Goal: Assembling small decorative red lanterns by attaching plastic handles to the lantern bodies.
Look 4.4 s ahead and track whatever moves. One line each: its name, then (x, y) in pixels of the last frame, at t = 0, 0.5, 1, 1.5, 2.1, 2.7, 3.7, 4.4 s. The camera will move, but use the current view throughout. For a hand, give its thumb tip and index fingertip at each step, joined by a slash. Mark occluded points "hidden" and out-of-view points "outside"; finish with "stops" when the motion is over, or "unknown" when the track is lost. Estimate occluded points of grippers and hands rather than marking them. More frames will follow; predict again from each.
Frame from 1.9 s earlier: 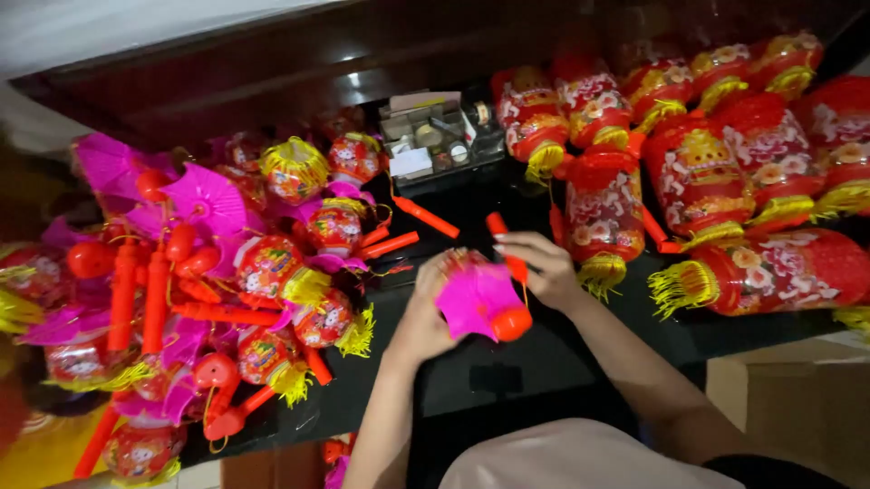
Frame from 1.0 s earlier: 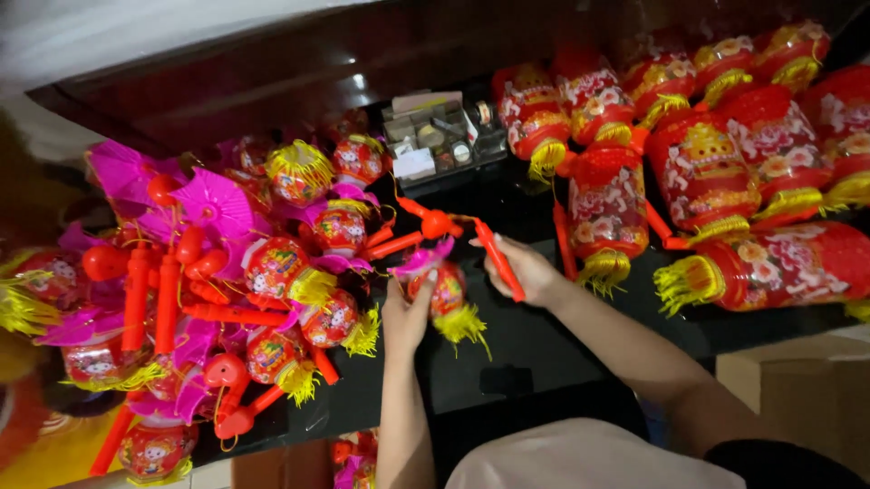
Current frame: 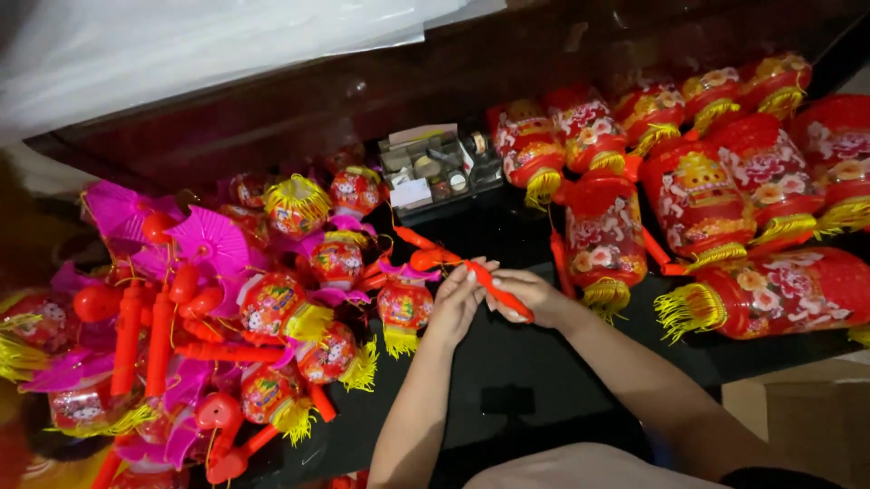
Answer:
red plastic lantern handle: (498, 292) (485, 278) (485, 282) (490, 279) (486, 295) (483, 294) (494, 295) (496, 289)
left hand: (475, 273)/(483, 258) (458, 269)/(457, 261) (454, 269)/(457, 264) (468, 276)/(472, 256) (458, 265)/(472, 276) (451, 260)/(464, 268) (464, 265)/(475, 273) (463, 267)/(482, 259)
right hand: (495, 281)/(478, 282) (485, 287)/(484, 275) (487, 288)/(501, 283) (502, 276)/(511, 285) (482, 298)/(491, 298) (479, 309)/(475, 295) (485, 296)/(488, 288) (487, 296)/(488, 283)

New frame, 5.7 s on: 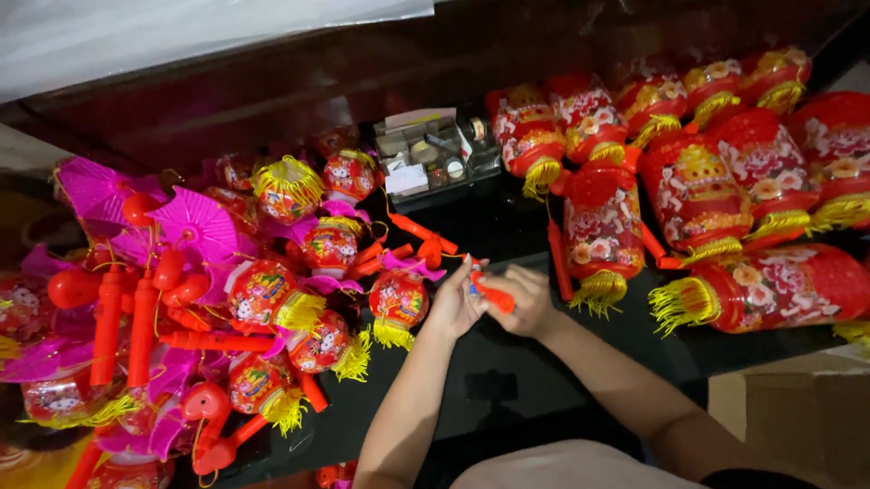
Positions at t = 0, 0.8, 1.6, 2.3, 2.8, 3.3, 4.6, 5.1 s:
red plastic lantern handle: (493, 295) (511, 338) (482, 276) (499, 258) (503, 260) (495, 287) (486, 281) (485, 278)
small blue and white battery: hidden hidden (471, 276) (487, 250) (483, 254) (490, 256) stops
left hand: (469, 255)/(486, 262) (456, 253)/(473, 253) (455, 260)/(467, 254) (450, 255)/(459, 247) (465, 258)/(464, 257) (464, 256)/(463, 256) (453, 256)/(457, 254) (453, 257)/(451, 254)
right hand: (479, 299)/(478, 280) (490, 339)/(492, 331) (469, 288)/(478, 262) (495, 263)/(504, 263) (492, 263)/(496, 257) (484, 289)/(489, 284) (484, 288)/(487, 281) (484, 282)/(495, 278)

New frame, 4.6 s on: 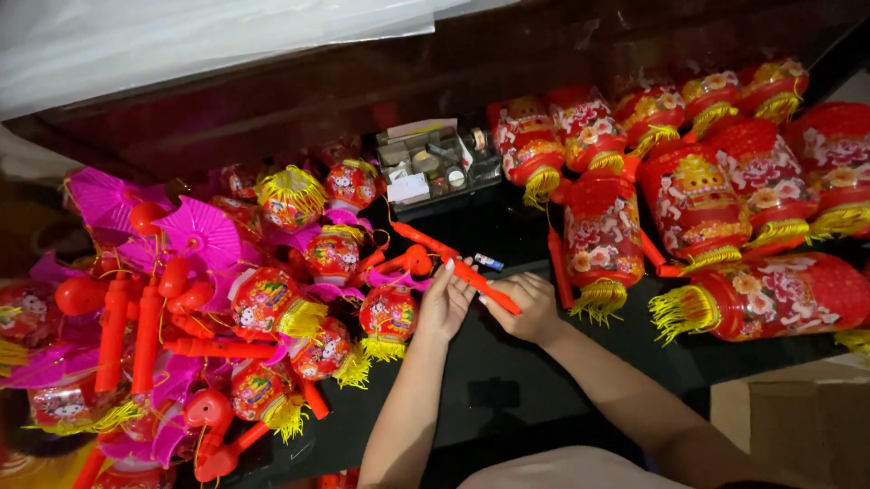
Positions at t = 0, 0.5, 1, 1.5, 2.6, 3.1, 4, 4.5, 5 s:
small round red lantern with pink top: (387, 312) (387, 312) (387, 312) (387, 312) (387, 312) (387, 312) (387, 312) (387, 312) (415, 279)
left hand: (453, 262)/(456, 260) (452, 263)/(450, 260) (456, 265)/(454, 261) (453, 265)/(447, 263) (457, 267)/(455, 256) (461, 270)/(457, 256) (466, 272)/(464, 257) (468, 274)/(467, 252) (488, 296)/(484, 266)
right hand: (483, 293)/(486, 286) (482, 287)/(494, 283) (483, 289)/(496, 287) (479, 297)/(490, 277) (481, 290)/(481, 286) (484, 287)/(479, 277) (478, 294)/(476, 275) (491, 286)/(478, 285) (493, 293)/(484, 303)

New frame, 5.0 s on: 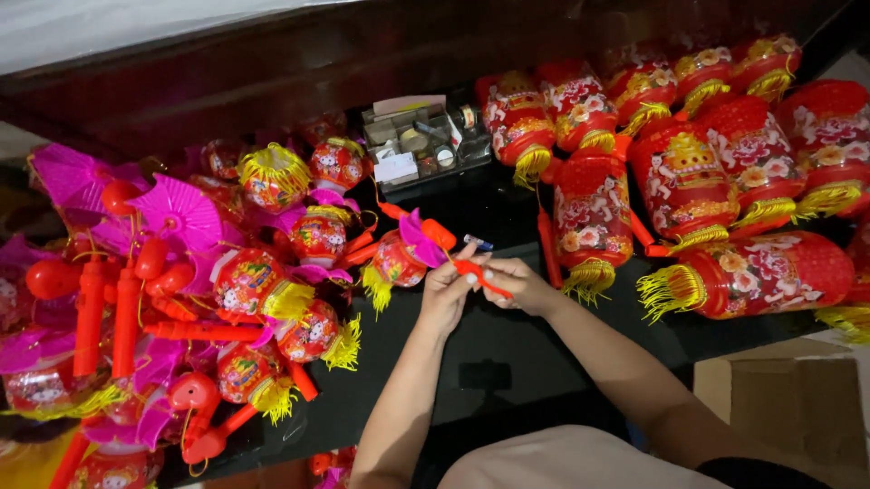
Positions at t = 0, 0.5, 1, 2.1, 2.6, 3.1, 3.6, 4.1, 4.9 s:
small round red lantern with pink top: (401, 257) (453, 308) (444, 303) (452, 318) (379, 396) outside (319, 486) hidden hidden
red plastic lantern handle: (480, 277) (517, 294) (527, 256) (489, 249) (443, 347) outside hidden hidden hidden
small round red lantern with pink top: (273, 178) (273, 178) (273, 178) (273, 178) (273, 178) (273, 178) (273, 178) (273, 178) (283, 161)
left hand: (479, 276)/(475, 247) (372, 330)/(406, 290) (428, 301)/(439, 267) (466, 343)/(463, 310) (427, 430)/(381, 381) outside (318, 486)/(311, 486) (391, 248)/(344, 218) (304, 189)/(261, 144)
right hand: (484, 274)/(474, 284) (540, 300)/(511, 314) (535, 240)/(513, 254) (503, 298)/(485, 283) (442, 363)/(426, 333) outside (353, 464)/(330, 448) (439, 264)/(431, 236) (449, 251)/(447, 221)

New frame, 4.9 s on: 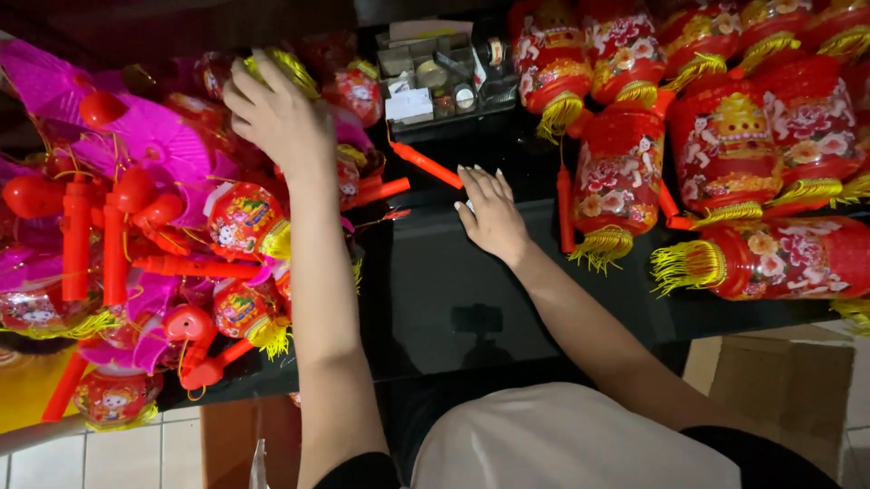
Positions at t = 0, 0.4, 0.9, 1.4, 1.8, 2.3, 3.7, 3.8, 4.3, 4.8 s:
small round red lantern with pink top: (279, 82) (262, 90) (330, 215) (449, 254) (457, 252) (426, 267) (416, 259) (418, 260) (418, 255) (438, 251)
red plastic lantern handle: hidden hidden hidden (517, 290) (518, 252) (526, 260) (494, 231) (495, 228) (495, 232) (486, 242)
left hand: (303, 117)/(253, 57) (335, 119)/(228, 81) (352, 251)/(247, 213) (450, 292)/(425, 259) (412, 312)/(415, 221) (354, 243)/(408, 199) (387, 250)/(425, 222) (387, 249)/(424, 221) (389, 241)/(420, 218) (431, 262)/(440, 226)
right hand: (458, 202)/(459, 168) (458, 203)/(459, 168) (465, 265)/(546, 154) (486, 268)/(493, 195) (511, 245)/(493, 191) (471, 231)/(461, 186) (493, 215)/(478, 231) (497, 213)/(479, 230) (493, 220)/(475, 225) (487, 236)/(477, 229)

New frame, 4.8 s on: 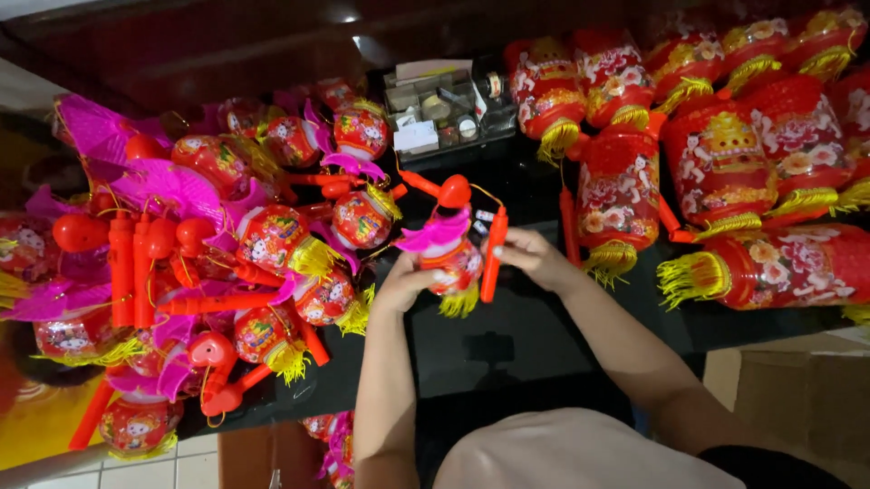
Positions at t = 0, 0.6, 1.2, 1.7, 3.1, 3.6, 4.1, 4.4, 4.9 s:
small round red lantern with pink top: (449, 264) (473, 297) (415, 300) (385, 293) stops
red plastic lantern handle: (493, 255) (504, 274) (510, 258) (509, 267) (493, 240) (493, 240) (491, 240) (486, 237) (479, 243)
left hand: (442, 275)/(449, 241) (460, 307)/(473, 303) (430, 294)/(397, 286) (509, 298)/(480, 279) (455, 226)/(462, 220) (459, 226)/(465, 217) (458, 223)/(465, 218) (452, 217)/(461, 215) (446, 216)/(454, 227)
right hand: (494, 249)/(484, 244) (514, 300)/(497, 283) (506, 247)/(496, 258) (504, 257)/(492, 264) (503, 257)/(518, 246) (507, 249)/(507, 241) (507, 251)/(502, 235) stops

